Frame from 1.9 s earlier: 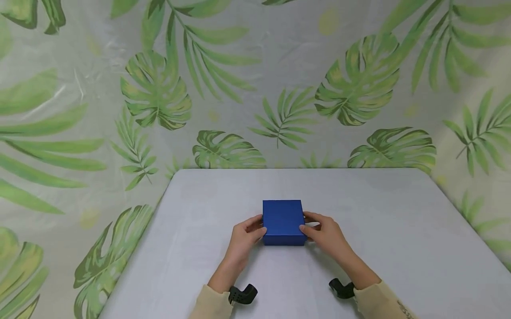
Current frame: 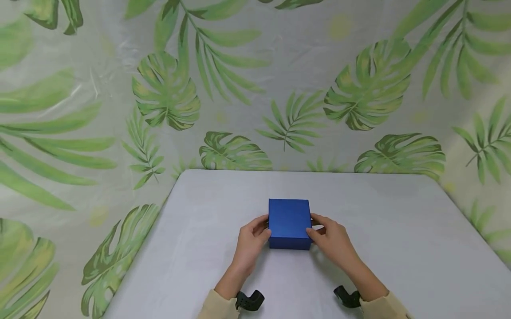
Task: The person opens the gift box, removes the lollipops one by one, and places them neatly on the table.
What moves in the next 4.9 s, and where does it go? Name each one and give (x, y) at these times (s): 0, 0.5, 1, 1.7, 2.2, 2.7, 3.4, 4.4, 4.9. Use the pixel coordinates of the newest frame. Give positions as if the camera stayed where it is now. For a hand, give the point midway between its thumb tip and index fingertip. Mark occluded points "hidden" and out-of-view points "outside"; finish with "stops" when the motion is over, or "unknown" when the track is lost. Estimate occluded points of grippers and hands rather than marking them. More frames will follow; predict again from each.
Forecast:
blue gift box lid: (290, 219) (289, 216) (283, 212) (262, 205) (241, 202) (232, 205) (222, 215) (222, 222) (223, 225)
left hand: (273, 222) (271, 219) (265, 214) (244, 207) (223, 203) (210, 205) (205, 214) (206, 226) (208, 227)
right hand: (311, 220) (311, 217) (306, 213) (287, 205) (266, 202) (256, 208) (245, 219) (243, 228) (244, 230)

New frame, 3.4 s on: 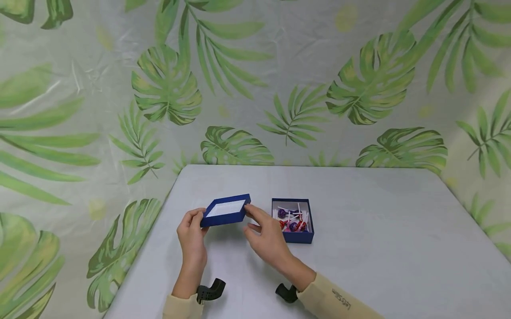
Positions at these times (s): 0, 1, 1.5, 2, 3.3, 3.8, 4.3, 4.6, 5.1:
left hand: (208, 210) (209, 221) (211, 222) (210, 219) (263, 209) (275, 215) stops
right hand: (248, 215) (246, 223) (247, 225) (244, 225) (279, 206) (282, 207) (279, 209) (279, 211) (279, 214)

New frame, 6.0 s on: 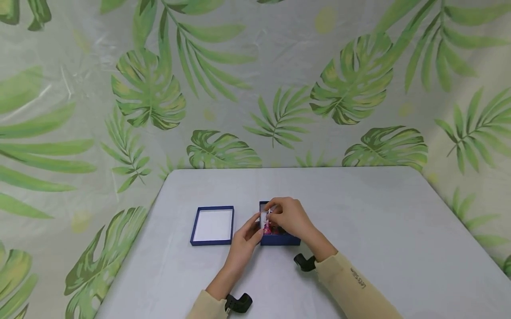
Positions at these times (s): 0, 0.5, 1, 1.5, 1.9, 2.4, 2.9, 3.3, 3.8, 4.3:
pink lollipop: (267, 227) (271, 222) (281, 209) (293, 200) (302, 198) (303, 202) (303, 207) stops
right hand: (270, 213) (276, 205) (289, 195) (304, 190) (312, 187) (315, 193) (314, 198) (316, 201) (316, 205) (317, 206)

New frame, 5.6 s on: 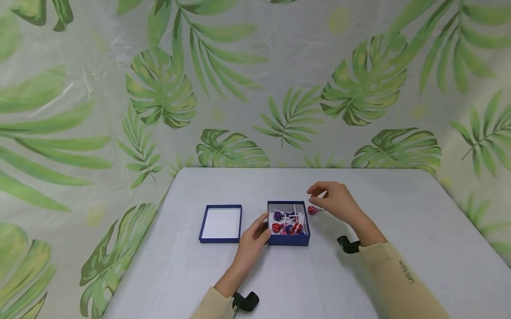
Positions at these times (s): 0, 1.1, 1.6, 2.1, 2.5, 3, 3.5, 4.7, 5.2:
pink lollipop: hidden hidden hidden (280, 231) (280, 231) (281, 227) (284, 221) (315, 210) (318, 214)
right hand: (311, 197) (287, 211) (288, 213) (288, 221) (287, 223) (289, 216) (293, 210) (325, 198) (331, 204)

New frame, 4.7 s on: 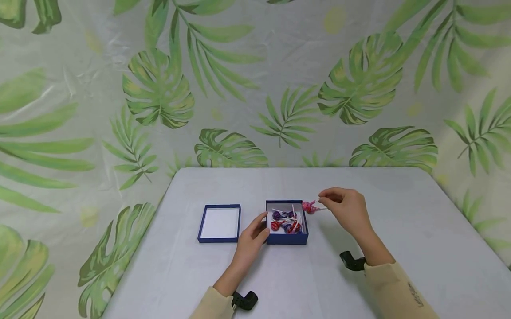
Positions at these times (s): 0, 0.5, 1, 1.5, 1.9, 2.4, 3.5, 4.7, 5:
pink lollipop: (312, 209) (315, 213) (315, 219) (317, 223) (316, 223) stops
right hand: (321, 197) (328, 203) (327, 208) (331, 215) (330, 219) (329, 220) (327, 219) (330, 211) (323, 209)

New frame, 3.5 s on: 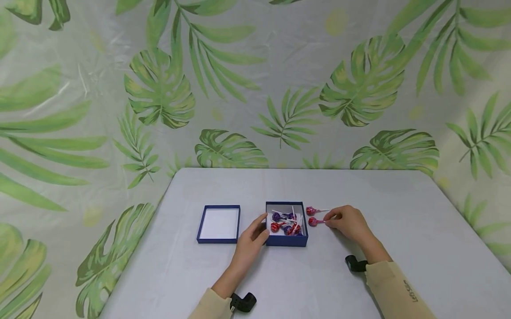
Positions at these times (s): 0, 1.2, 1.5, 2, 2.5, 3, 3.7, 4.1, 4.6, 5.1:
right hand: (327, 221) (330, 213) (323, 211) (309, 213) (300, 215) (300, 217) (303, 222) (304, 223) (300, 223) (299, 217)

